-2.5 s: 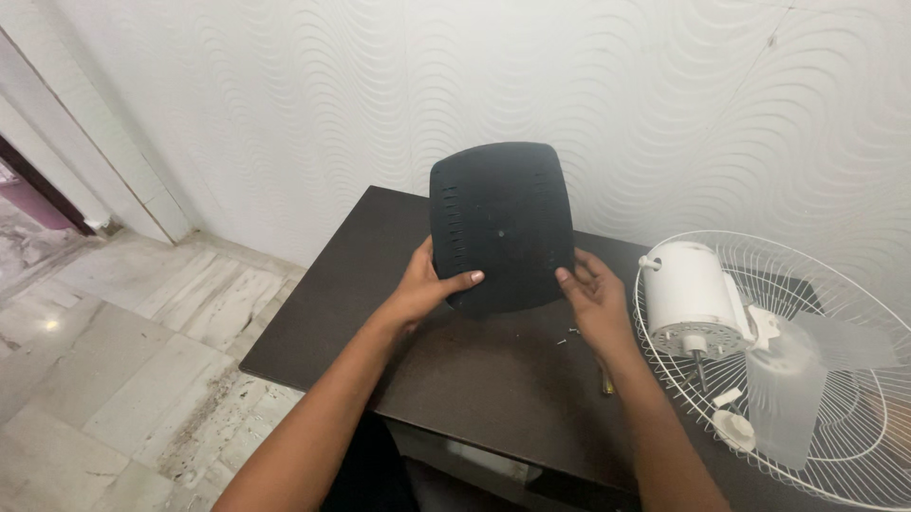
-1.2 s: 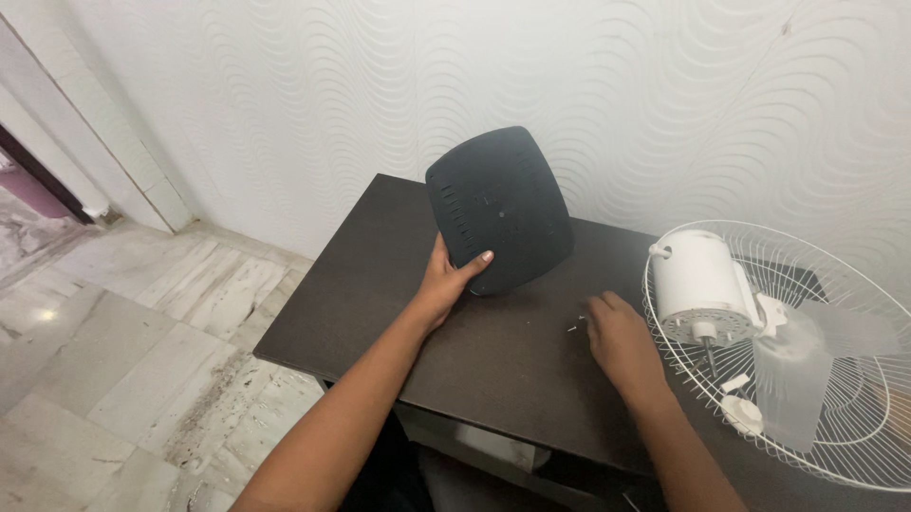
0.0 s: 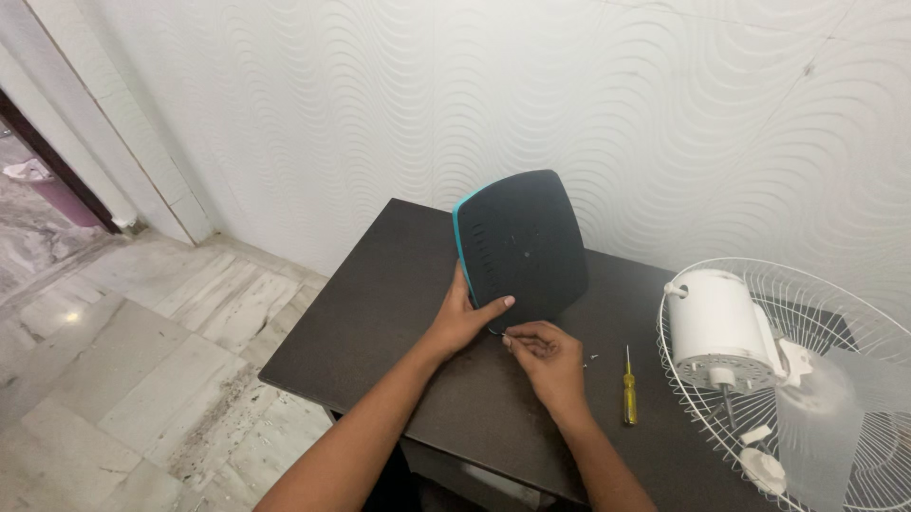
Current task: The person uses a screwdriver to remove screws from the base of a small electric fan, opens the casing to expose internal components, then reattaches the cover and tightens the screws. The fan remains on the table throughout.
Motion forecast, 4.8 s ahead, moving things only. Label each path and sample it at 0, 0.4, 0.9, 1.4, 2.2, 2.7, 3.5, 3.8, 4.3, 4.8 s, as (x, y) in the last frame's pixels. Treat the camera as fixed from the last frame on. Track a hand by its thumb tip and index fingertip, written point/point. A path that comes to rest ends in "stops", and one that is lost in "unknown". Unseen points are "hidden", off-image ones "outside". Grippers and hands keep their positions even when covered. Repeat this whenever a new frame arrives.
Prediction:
yellow-handled screwdriver: (629, 391) (629, 391) (629, 391) (629, 391) (629, 391) (629, 391) (635, 362) (580, 380) (537, 352) (536, 349)
small silver screw: (505, 336) (503, 337) (501, 336) (501, 338) (502, 335) (504, 334) (507, 315) (501, 330) stops
left hand: (511, 300)/(476, 243) (514, 307)/(487, 256) (512, 307)/(486, 260) (512, 307)/(484, 259) (512, 308)/(483, 260) (513, 305)/(486, 260) (513, 288)/(485, 241) (511, 302)/(485, 252) stops
right hand: (509, 340)/(508, 331) (508, 340)/(509, 334) (507, 342)/(508, 332) (502, 343)/(510, 332) (505, 341)/(510, 333) (501, 340)/(512, 332) (629, 372)/(642, 352) (567, 380)/(573, 365) (534, 359)/(533, 338) (532, 355)/(532, 339)

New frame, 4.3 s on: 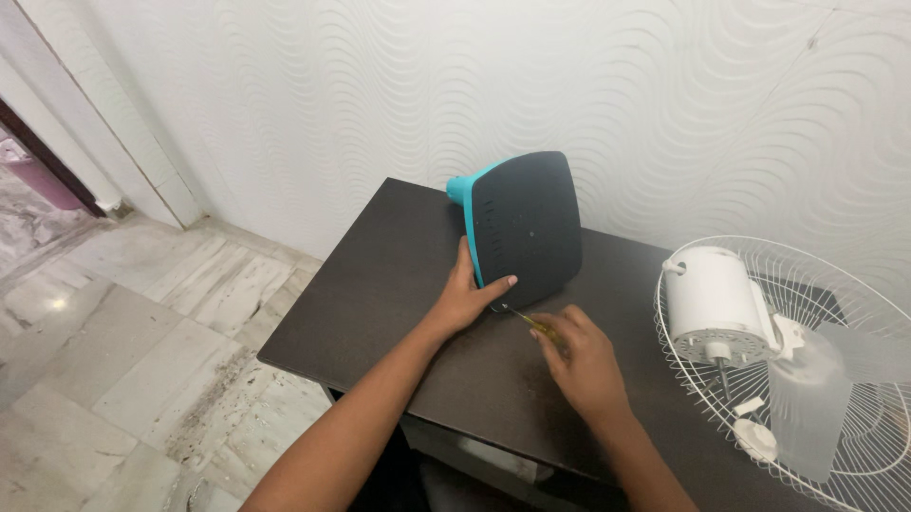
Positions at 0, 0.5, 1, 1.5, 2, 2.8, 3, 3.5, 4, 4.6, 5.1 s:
right hand: (535, 335)/(535, 315) (533, 331)/(533, 315) (528, 328)/(531, 317) (527, 334)/(534, 316) (530, 337)/(544, 319) (538, 340)/(543, 333) stops

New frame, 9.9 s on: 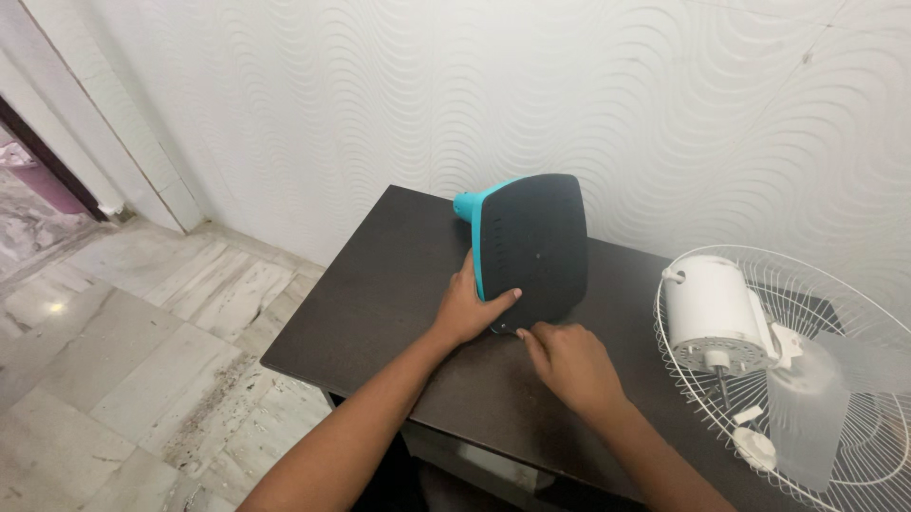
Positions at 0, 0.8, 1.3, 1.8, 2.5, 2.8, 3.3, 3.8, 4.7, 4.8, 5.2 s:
teal fan base with black bottom cover: (530, 250) (531, 251) (530, 252) (530, 251) (517, 244) (512, 246) (514, 244) (516, 241) (526, 240) (531, 238) (525, 258)
yellow-handled screwdriver: (528, 336) (527, 344) (525, 330) (537, 328) (650, 365) (648, 365) (644, 367) stops
small silver screw: (503, 327) (502, 326) (502, 327) (503, 328) (473, 309) hidden hidden hidden hidden hidden (467, 223)
small silver screw: hidden hidden hidden hidden (590, 351) (590, 351) (590, 351) (578, 355) (573, 361) hidden hidden
left hand: (519, 292)/(495, 242) (519, 291)/(494, 247) (517, 291)/(500, 253) (517, 291)/(499, 257) (493, 260)/(475, 249) (484, 251)/(458, 235) (498, 273)/(471, 240) (501, 276)/(472, 241) (513, 293)/(481, 238) (512, 282)/(482, 231) (489, 254)/(474, 239)
right hand: (522, 337)/(538, 349) (520, 359)/(526, 346) (534, 357)/(526, 335) (524, 340)/(529, 353) (631, 388)/(637, 374) (608, 368)/(617, 348) (585, 359)/(574, 338) (573, 362)/(568, 347) (568, 366)/(563, 354) (568, 368)/(564, 355) (566, 376)/(563, 360)

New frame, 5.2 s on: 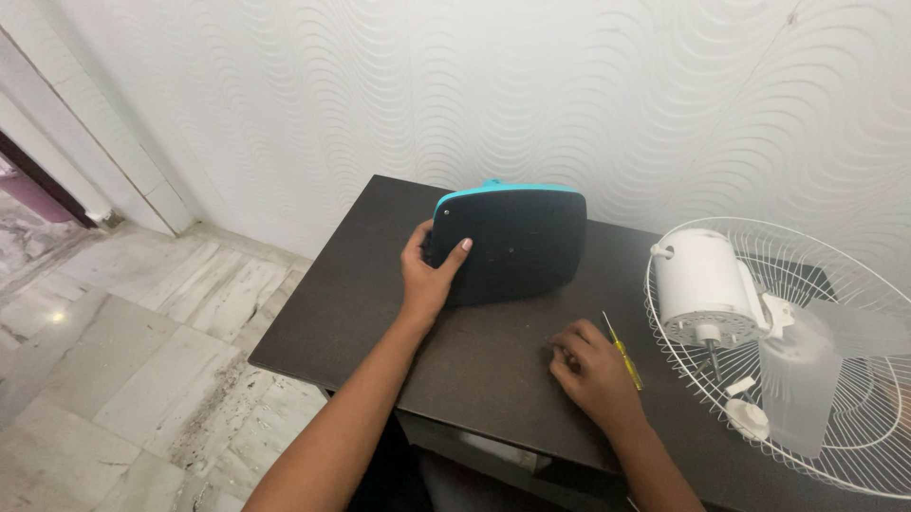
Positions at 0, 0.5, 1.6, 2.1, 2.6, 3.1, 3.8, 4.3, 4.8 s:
teal fan base with black bottom cover: (507, 243) (524, 241) (535, 230) (531, 229) stops
yellow-handled screwdriver: (625, 356) (625, 356) (625, 356) (625, 356) (625, 356) (625, 356) (625, 356) (595, 339) (568, 324)
small silver screw: (446, 212) (464, 216) (483, 230) (484, 232) (488, 231) (489, 231) (493, 230) (488, 229) (483, 228)
left hand: (469, 242)/(454, 228) (489, 270)/(475, 255) (505, 286)/(492, 268) (505, 287)/(492, 268) (504, 287)/(493, 267) (507, 287)/(492, 269) (508, 287)/(494, 268) stops
right hand: (555, 359)/(551, 343) (560, 354)/(555, 341) (511, 310)/(514, 302) (509, 311)/(512, 302) (505, 313)/(507, 306) (503, 312)/(509, 309) (502, 310)/(510, 310) (589, 329)/(604, 321) (565, 327)/(558, 316)

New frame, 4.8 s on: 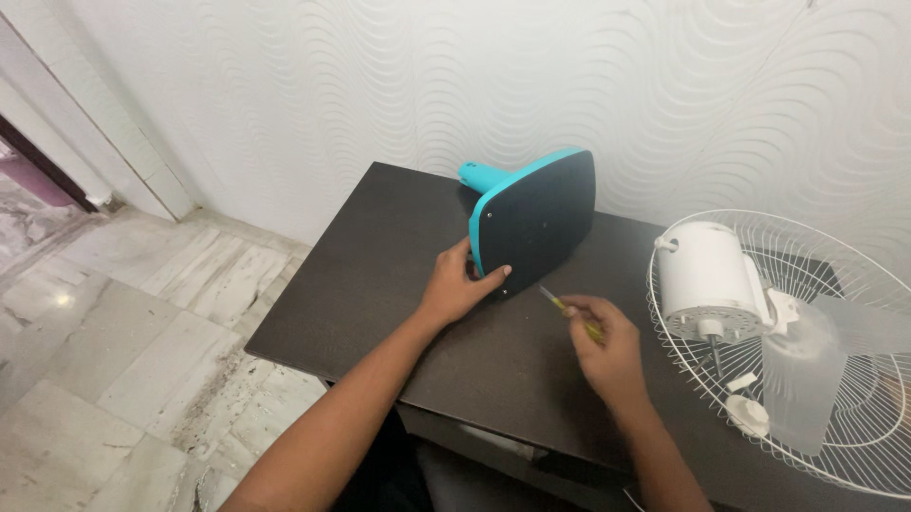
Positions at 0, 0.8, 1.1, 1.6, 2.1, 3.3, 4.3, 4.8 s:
yellow-handled screwdriver: (576, 316) (545, 321) (544, 325) (550, 323) (547, 324) (544, 319) (534, 323) (534, 323)
right hand: (570, 317)/(564, 306) (529, 320)/(530, 307) (529, 319)/(527, 309) (531, 315)/(531, 307) (530, 318)/(532, 302) (531, 320)/(540, 310) (526, 330)/(535, 315) (523, 328)/(533, 318)

